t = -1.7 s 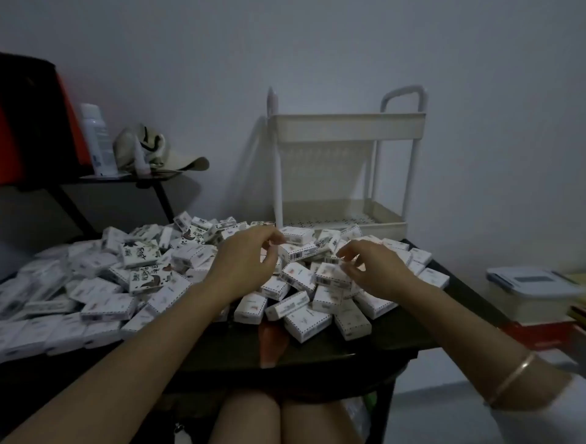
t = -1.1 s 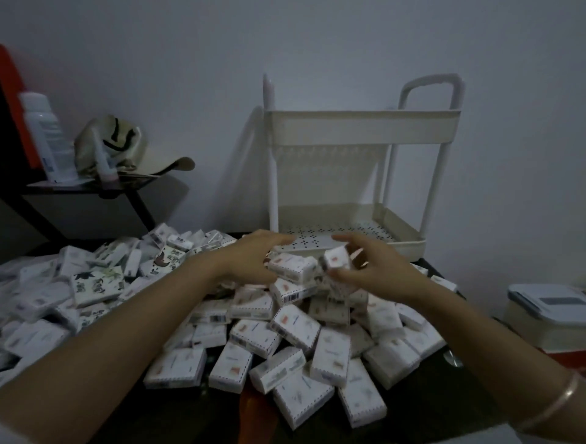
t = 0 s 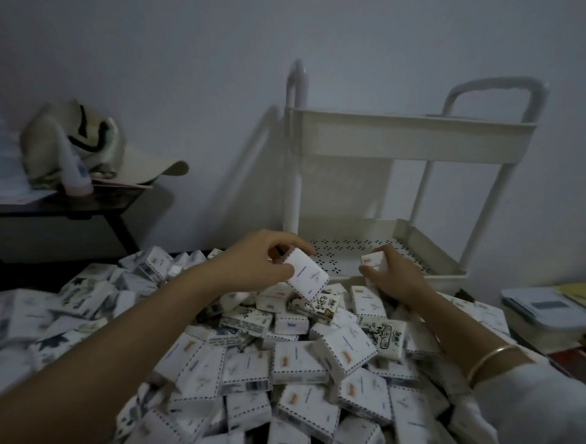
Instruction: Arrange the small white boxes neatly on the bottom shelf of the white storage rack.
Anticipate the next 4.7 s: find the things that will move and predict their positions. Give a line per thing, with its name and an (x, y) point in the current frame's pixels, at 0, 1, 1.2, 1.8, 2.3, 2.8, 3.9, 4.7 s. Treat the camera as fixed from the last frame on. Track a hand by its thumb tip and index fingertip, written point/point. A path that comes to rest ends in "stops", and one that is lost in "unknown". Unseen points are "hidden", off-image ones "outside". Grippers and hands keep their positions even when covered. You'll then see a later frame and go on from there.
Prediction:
small white box: (306, 273) (324, 256) (313, 268) stops
small white box: (374, 263) (361, 254) (353, 246) (328, 248) (320, 251) (303, 263) (309, 261) (309, 261)
small white box: (275, 297) (275, 297) (275, 297) (275, 297) (275, 297) (275, 297) (274, 290) (328, 230)
small white box: (368, 303) (368, 303) (368, 303) (368, 303) (368, 303) (368, 303) (368, 302) (365, 265)
left hand: (290, 264)/(317, 251) (323, 243)/(334, 232) (309, 260)/(316, 250) (305, 261)/(319, 264) (304, 254)/(322, 252) (269, 257)/(288, 256) (281, 295)/(287, 264) (326, 240)/(323, 228)
right hand: (359, 265)/(372, 253) (361, 241)/(360, 245) (349, 241)/(351, 241) (333, 235)/(334, 246) (319, 264)/(311, 227) (308, 259)/(305, 266) (361, 305)/(366, 296) (366, 258)/(362, 245)

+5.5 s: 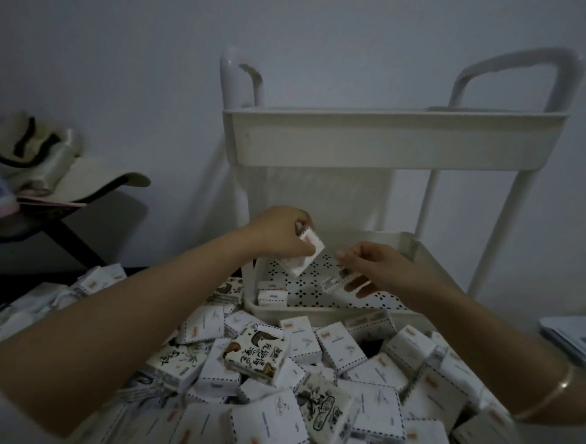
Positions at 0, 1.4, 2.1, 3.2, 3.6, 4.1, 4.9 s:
small white box: (302, 251) (271, 278) stops
small white box: (339, 279) (271, 269) stops
small white box: (300, 339) (300, 339) (300, 339) (300, 339) (311, 346) (305, 338) (281, 242)
small white box: (370, 325) (370, 325) (370, 325) (365, 312) (366, 296) (370, 297) (316, 270)
left hand: (313, 246)/(316, 233) (242, 250)/(245, 258) (278, 291)/(296, 305) (307, 350)/(292, 334) (314, 362)/(310, 332) (312, 352)/(317, 310) (298, 238)/(298, 224)
right hand: (335, 254)/(345, 265) (289, 260)/(278, 266) (338, 279)/(323, 278) (365, 307)/(361, 297) (372, 287)/(360, 285) (362, 301)/(368, 286) (279, 248)/(285, 258)

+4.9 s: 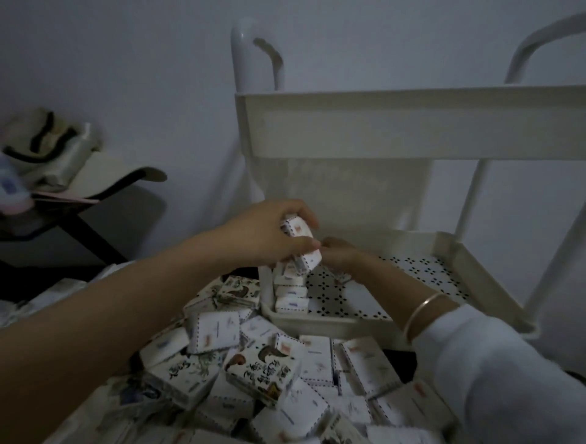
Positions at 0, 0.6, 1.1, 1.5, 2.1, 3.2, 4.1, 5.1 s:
small white box: (301, 244) (307, 243) hidden hidden hidden hidden (291, 268) hidden
small white box: (340, 273) (327, 276) (330, 277) (328, 277) (332, 280) hidden (293, 262) hidden
small white box: (370, 364) (370, 364) (370, 364) (370, 364) (370, 364) (370, 364) (377, 364) (365, 318)
small white box: (460, 380) (460, 380) (460, 380) (460, 380) (460, 380) (460, 380) (460, 380) (454, 356)
left hand: (320, 240)/(320, 223) (305, 253)/(321, 223) (305, 220)/(309, 207) (304, 240)/(300, 233) (290, 264)/(287, 263) (301, 244)/(302, 244) (378, 370)/(371, 335) (370, 327)/(386, 285)
right hand: (300, 248)/(307, 259) (297, 253)/(299, 254) (314, 253)/(307, 262) (314, 255)/(306, 265) (302, 260)/(319, 269) (303, 259)/(302, 266) (409, 321)/(393, 321) (441, 351)/(433, 317)

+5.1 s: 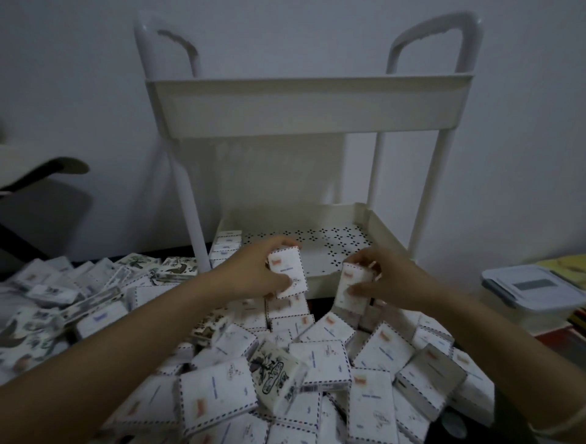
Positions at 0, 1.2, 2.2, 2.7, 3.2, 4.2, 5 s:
small white box: (287, 271) hidden hidden hidden hidden (229, 228) (229, 228)
small white box: (353, 287) (294, 231) hidden hidden hidden (231, 223) (231, 223)
small white box: (320, 363) (320, 363) (320, 363) (320, 363) (320, 363) (324, 359) (282, 261)
small white box: (383, 351) hidden hidden hidden hidden (383, 352) (319, 268)
left hand: (292, 277)/(303, 243) (242, 218)/(238, 212) (237, 216)/(235, 217) (240, 194)/(244, 194) (248, 241)/(263, 246) (339, 355)/(336, 333) (289, 245)/(289, 243)
right hand: (347, 288)/(342, 264) (294, 230)/(289, 229) (249, 223)/(247, 209) (245, 228)/(243, 233) (268, 232)/(257, 213) (373, 347)/(377, 321) (319, 244)/(317, 238)

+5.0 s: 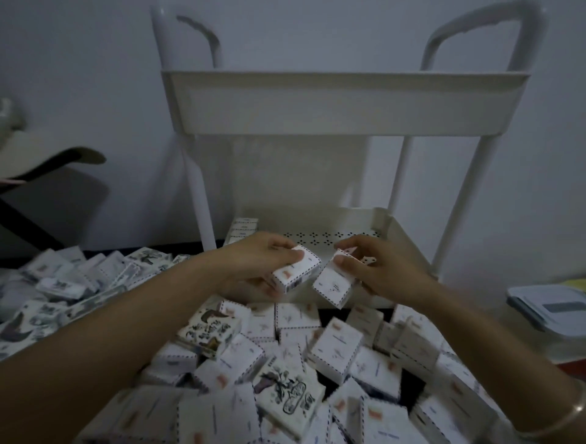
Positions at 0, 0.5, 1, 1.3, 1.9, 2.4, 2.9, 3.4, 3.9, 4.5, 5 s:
small white box: (295, 268) (272, 200) hidden hidden hidden hidden (244, 221) (244, 221) (244, 221) hidden hidden
small white box: (335, 280) (311, 239) (300, 221) (282, 208) hidden hidden (246, 216) (246, 216) (246, 216) hidden hidden
small white box: (218, 417) (218, 417) (218, 417) (218, 417) (218, 417) (218, 417) (218, 417) (218, 417) (223, 416) (257, 267) (254, 241)
small white box: (335, 348) (335, 348) (335, 348) (335, 348) (335, 348) (335, 348) (335, 348) (336, 323) (316, 299) (325, 248) (301, 219)
left hand: (304, 251)/(303, 249) (287, 192)/(281, 194) (268, 205)/(249, 190) (255, 208)/(241, 190) (253, 213)/(247, 210) (274, 221)/(270, 224) (310, 330)/(320, 324) (278, 337)/(289, 330) (222, 404)/(215, 370) (255, 246)/(259, 238) (269, 191)/(279, 213)
right hand: (336, 253)/(334, 245) (312, 221)/(314, 221) (294, 224)/(296, 208) (288, 213)/(291, 195) (262, 217)/(262, 210) (274, 222)/(272, 202) (337, 287)/(331, 286) (325, 337)/(337, 299) (310, 296)/(319, 284) (322, 217)/(309, 229) (284, 218)/(294, 210)

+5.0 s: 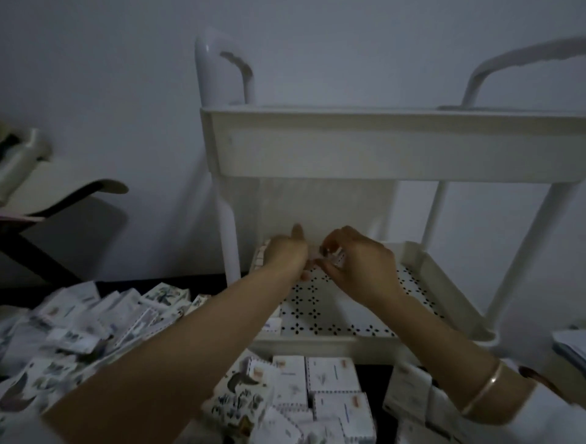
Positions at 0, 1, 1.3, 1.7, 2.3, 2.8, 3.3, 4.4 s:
small white box: (282, 284) (272, 244) (272, 245) (273, 245) hidden hidden hidden hidden
small white box: (331, 257) (288, 245) (294, 248) (282, 241) (280, 245) (319, 272) (303, 300) (309, 303)
left hand: (298, 226)/(308, 249) (282, 264)/(275, 250) (282, 266)/(274, 248) (282, 266)/(273, 246) (287, 262)/(254, 230) (282, 236)/(259, 222) (288, 246)/(289, 225) (277, 264)/(289, 254)
right hand: (315, 257)/(325, 248) (297, 255)/(302, 264) (302, 256)/(304, 260) (289, 250)/(289, 252) (281, 257)/(280, 235) (312, 256)/(307, 247) (313, 293)/(303, 292) (306, 317)/(302, 304)

